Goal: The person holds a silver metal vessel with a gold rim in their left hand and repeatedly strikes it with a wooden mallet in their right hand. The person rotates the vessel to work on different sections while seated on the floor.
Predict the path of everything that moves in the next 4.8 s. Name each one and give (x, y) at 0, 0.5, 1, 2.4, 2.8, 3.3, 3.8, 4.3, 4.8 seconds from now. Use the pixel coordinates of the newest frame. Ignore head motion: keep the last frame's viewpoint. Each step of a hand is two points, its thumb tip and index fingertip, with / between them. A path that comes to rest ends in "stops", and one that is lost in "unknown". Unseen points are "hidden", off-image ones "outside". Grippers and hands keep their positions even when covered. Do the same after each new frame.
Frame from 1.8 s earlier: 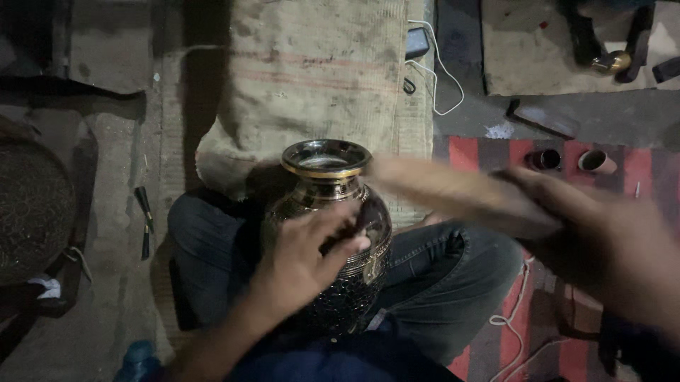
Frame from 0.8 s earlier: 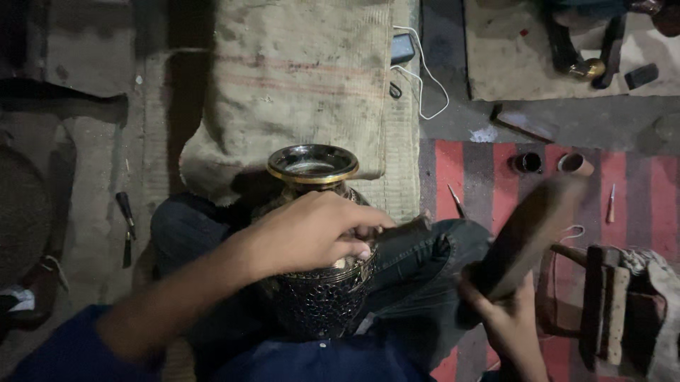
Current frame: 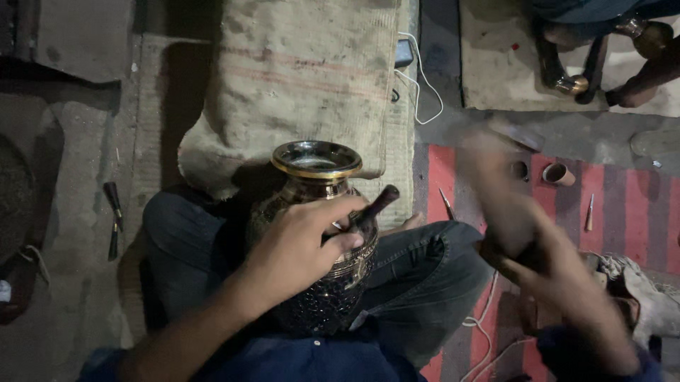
flat wooden mallet: (499, 196) (429, 176) (451, 151) (462, 212) (443, 171) (438, 120) (448, 66) (422, 152) (456, 163)
dark-handled engraving chisel: (372, 209) (327, 218) (339, 210) (390, 203) (362, 193) (336, 205) (322, 208) (340, 196) (347, 187)
left hand: (360, 240)/(366, 205) (348, 237)/(333, 214) (351, 235)/(340, 202) (364, 235)/(384, 202) (355, 231)/(357, 193) (348, 232)/(334, 202) (346, 228)/(328, 208) (354, 224)/(338, 193) (359, 215)/(348, 174)
right hand: (484, 252)/(496, 203) (479, 201)/(458, 157) (481, 191)/(464, 133) (465, 262)/(471, 214) (482, 213)/(478, 159) (461, 177)/(449, 112) (458, 161)/(448, 80) (490, 165)/(468, 123) (503, 208)/(503, 151)

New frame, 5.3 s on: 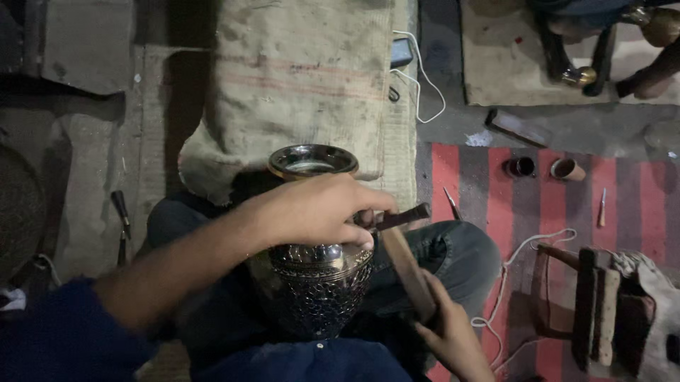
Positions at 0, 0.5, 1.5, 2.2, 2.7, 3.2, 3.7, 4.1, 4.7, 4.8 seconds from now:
flat wooden mallet: (409, 274) (450, 274) (445, 295) (453, 284) (509, 213) (464, 247) (477, 301) (444, 276) (505, 189) (452, 194)
dark-handled engraving chisel: (398, 219) (398, 232) (402, 239) (400, 240) (390, 201) (401, 225) (404, 247) (395, 203) (392, 195) (389, 193)
left hand: (367, 249)/(391, 223) (362, 253)/(390, 231) (365, 252)/(397, 239) (367, 255)/(398, 239) (365, 230)/(381, 203) (366, 248)/(390, 225) (366, 256)/(396, 242) (369, 233)/(387, 208) (369, 226)/(381, 198) (367, 225)/(378, 198)
right hand: (413, 325)/(421, 273) (428, 319)/(456, 282) (421, 341)/(454, 300) (432, 319)/(467, 285) (470, 263)/(497, 219) (465, 297)/(480, 242) (442, 313)/(475, 282) (441, 322)/(461, 266) (467, 244)/(490, 202) (466, 251)/(466, 189)

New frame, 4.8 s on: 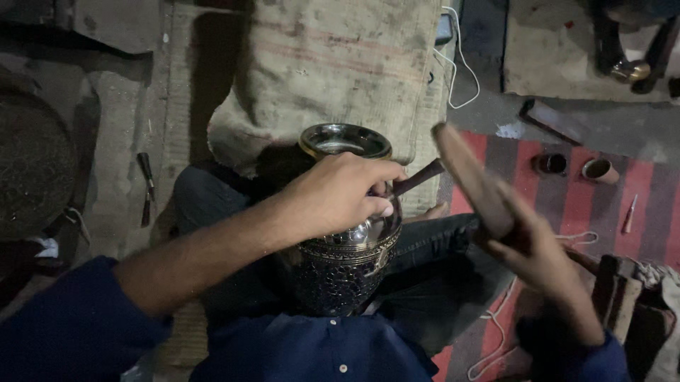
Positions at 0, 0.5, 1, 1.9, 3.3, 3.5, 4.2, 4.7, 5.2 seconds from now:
engraved metal vase with gold rim: (342, 221) (341, 221) (339, 223) (340, 221) (343, 222) (342, 223) (342, 222) (335, 217) (327, 212)
flat wooden mallet: (476, 186) (515, 119) (464, 159) (510, 147) (503, 170) (489, 151) (449, 138) (422, 214) (333, 295)
dark-handled engraving chisel: (414, 179) (393, 162) (389, 165) (393, 165) (395, 161) (392, 162) (316, 182) (223, 155) (212, 142)
left hand: (388, 210)/(402, 183) (384, 199)/(382, 170) (379, 202)/(380, 172) (382, 201)/(386, 168) (386, 196)/(388, 163) (382, 199)/(385, 169) (341, 185)/(335, 168) (252, 155)/(238, 147) (232, 119)/(219, 115)
right hand: (483, 245)/(491, 182) (504, 182)/(516, 117) (485, 210)/(481, 155) (499, 207)/(515, 144) (480, 212)/(505, 170) (491, 198)/(494, 152) (461, 199)/(467, 141) (397, 245)/(404, 205) (340, 338)/(347, 281)

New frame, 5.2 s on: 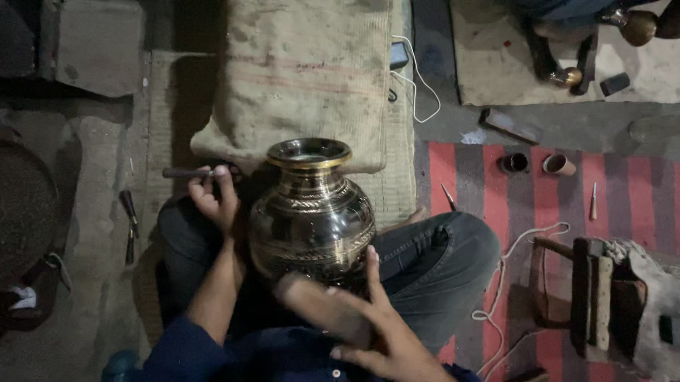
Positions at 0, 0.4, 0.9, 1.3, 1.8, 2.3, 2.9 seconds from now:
engraved metal vase with gold rim: (312, 228) (333, 237) (326, 236) (324, 233) stops
flat wooden mallet: (327, 311) (419, 232) (434, 205) (464, 189) (512, 168) (489, 266) (423, 288)
dark-handled engraving chisel: (194, 173) (223, 188) (356, 196) (355, 201) (379, 206) (400, 235) (409, 248)
left hand: (212, 149)/(200, 147) (249, 193)/(235, 178) (363, 231)/(356, 191) (361, 228)/(354, 191) (371, 238)/(379, 198) (375, 257)/(403, 232) (373, 260)/(417, 245)
right hand: (339, 356)/(339, 294) (395, 276)/(406, 234) (420, 255)/(447, 205) (484, 201)/(477, 182) (497, 240)/(500, 184) (463, 293)/(481, 265) (422, 333)/(442, 288)

